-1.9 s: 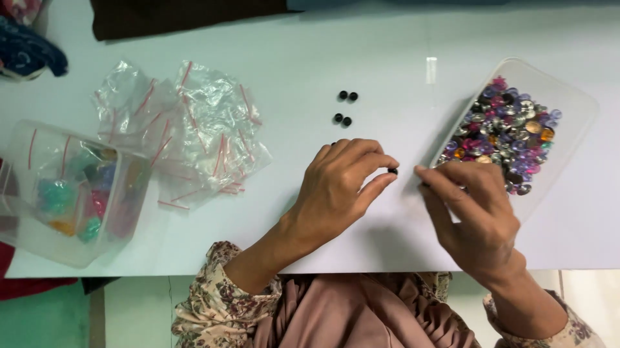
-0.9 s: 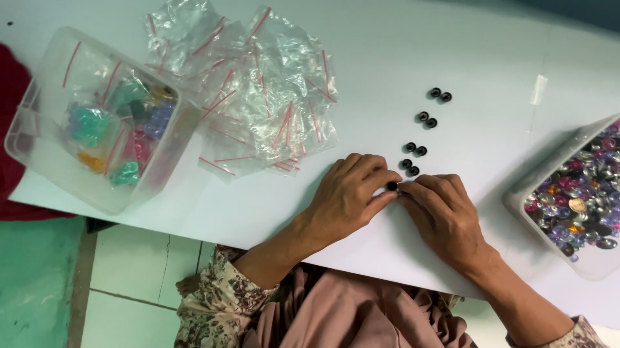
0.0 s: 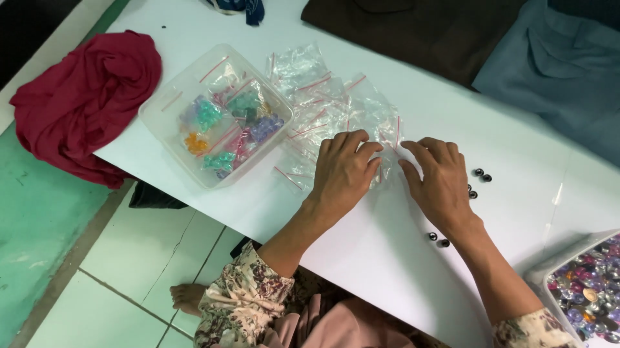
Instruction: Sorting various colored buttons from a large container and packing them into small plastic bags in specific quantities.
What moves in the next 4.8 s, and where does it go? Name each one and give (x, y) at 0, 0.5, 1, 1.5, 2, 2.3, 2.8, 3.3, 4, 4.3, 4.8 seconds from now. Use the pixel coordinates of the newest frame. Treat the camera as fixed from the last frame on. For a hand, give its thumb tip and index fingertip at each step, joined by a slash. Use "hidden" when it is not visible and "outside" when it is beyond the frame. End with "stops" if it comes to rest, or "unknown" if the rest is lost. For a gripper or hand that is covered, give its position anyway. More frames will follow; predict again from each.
small clear zip bag: (389, 145) (396, 144) (480, 195) (544, 226) (521, 228) (502, 229) (507, 206) (504, 205) (497, 204) (496, 203) (503, 204)
pair of black buttons: (482, 175) (482, 175) (482, 175) (482, 175) (482, 175) (482, 175) (482, 175) (492, 183) (511, 199) (449, 204) (455, 205)
pair of black buttons: (471, 191) (471, 191) (471, 191) (471, 191) (471, 191) (471, 191) (471, 191) (471, 191) (471, 191) (471, 191) (489, 191)
left hand: (380, 160)/(380, 148) (376, 155)/(376, 128) (480, 201)/(475, 193) (540, 232)/(541, 227) (525, 253)/(536, 218) (506, 264)/(527, 214) (504, 236)/(520, 194) (500, 230)/(521, 192) (500, 231)/(518, 192) (495, 231)/(512, 189) (501, 230)/(520, 189)
right hand: (403, 159)/(405, 144) (418, 135)/(418, 132) (500, 207)/(508, 185) (539, 242)/(566, 234) (519, 243)/(523, 245) (506, 244)/(506, 247) (549, 217)/(545, 204) (512, 191)/(501, 177) (524, 205)/(533, 193) (537, 201)/(546, 190) (492, 209)/(492, 198)

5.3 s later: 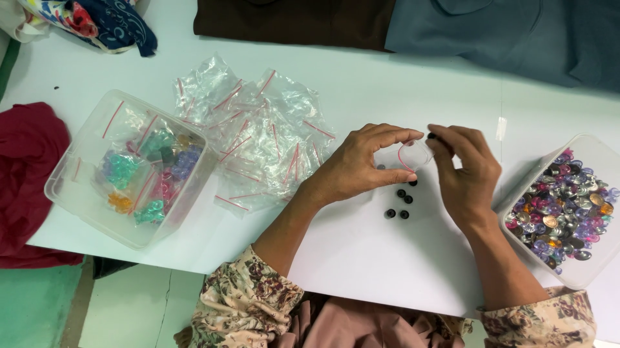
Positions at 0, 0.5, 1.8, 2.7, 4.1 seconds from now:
pair of black buttons: (412, 182) (412, 182) (418, 151) hidden hidden
right hand: (433, 139)/(431, 126) (440, 151)/(444, 135) (426, 159)/(430, 138) (408, 202)/(402, 193) (398, 227)/(386, 212)

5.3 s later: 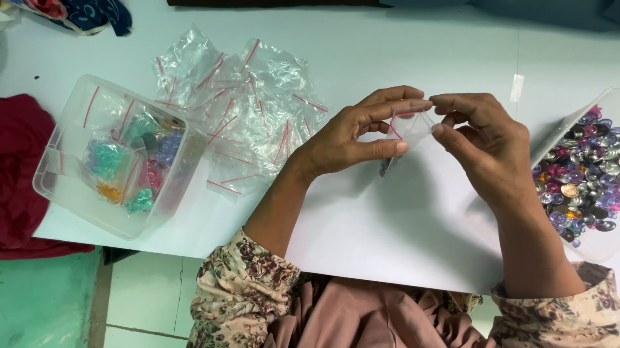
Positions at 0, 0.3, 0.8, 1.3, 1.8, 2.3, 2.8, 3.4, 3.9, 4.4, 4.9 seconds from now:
small clear zip bag: (405, 133) (404, 142) (417, 108) (423, 106) (433, 103) (432, 99) (430, 98) (425, 100) (426, 98) (432, 102) (422, 103)
left hand: (403, 153)/(425, 108) (405, 145)/(433, 115) (403, 140)/(406, 104) (402, 142)/(411, 103) (410, 142)/(414, 93) (415, 131)/(413, 116) (410, 120)/(408, 120) (410, 121)/(408, 120) (413, 122)/(410, 124) (415, 130)/(410, 129) (412, 129)/(404, 127)
right hand: (437, 132)/(437, 103) (409, 154)/(405, 129) (419, 118)/(424, 120) (405, 126)/(412, 126) (415, 122)/(419, 124) (417, 120)/(423, 121) (420, 116)/(423, 126) (422, 115)/(422, 123) (418, 116)/(416, 117) (423, 112)/(420, 118) (415, 116)/(412, 122)

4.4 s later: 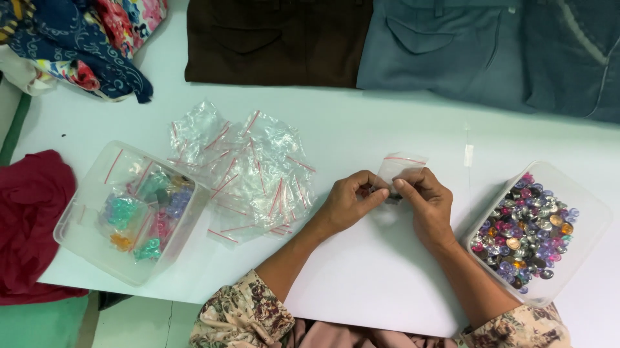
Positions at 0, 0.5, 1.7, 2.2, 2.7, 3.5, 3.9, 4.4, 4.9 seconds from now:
small clear zip bag: (399, 174) (391, 174) (382, 184) (377, 193) (387, 202) (378, 180) (334, 184) (190, 249) (120, 285)
left hand: (387, 194)/(384, 193) (385, 193)/(379, 191) (379, 191)/(377, 189) (370, 188)/(368, 184) (377, 197)/(376, 194) (375, 190)/(371, 184) (328, 200)/(328, 191) (184, 259)/(183, 251) (115, 298)/(63, 299)
right hand: (393, 182)/(391, 185) (386, 184)/(385, 188) (391, 185)/(388, 192) (386, 196)/(385, 186) (400, 190)/(398, 188) (373, 192)/(371, 194) (340, 203)/(336, 195) (209, 254)/(195, 229) (146, 280)/(121, 258)

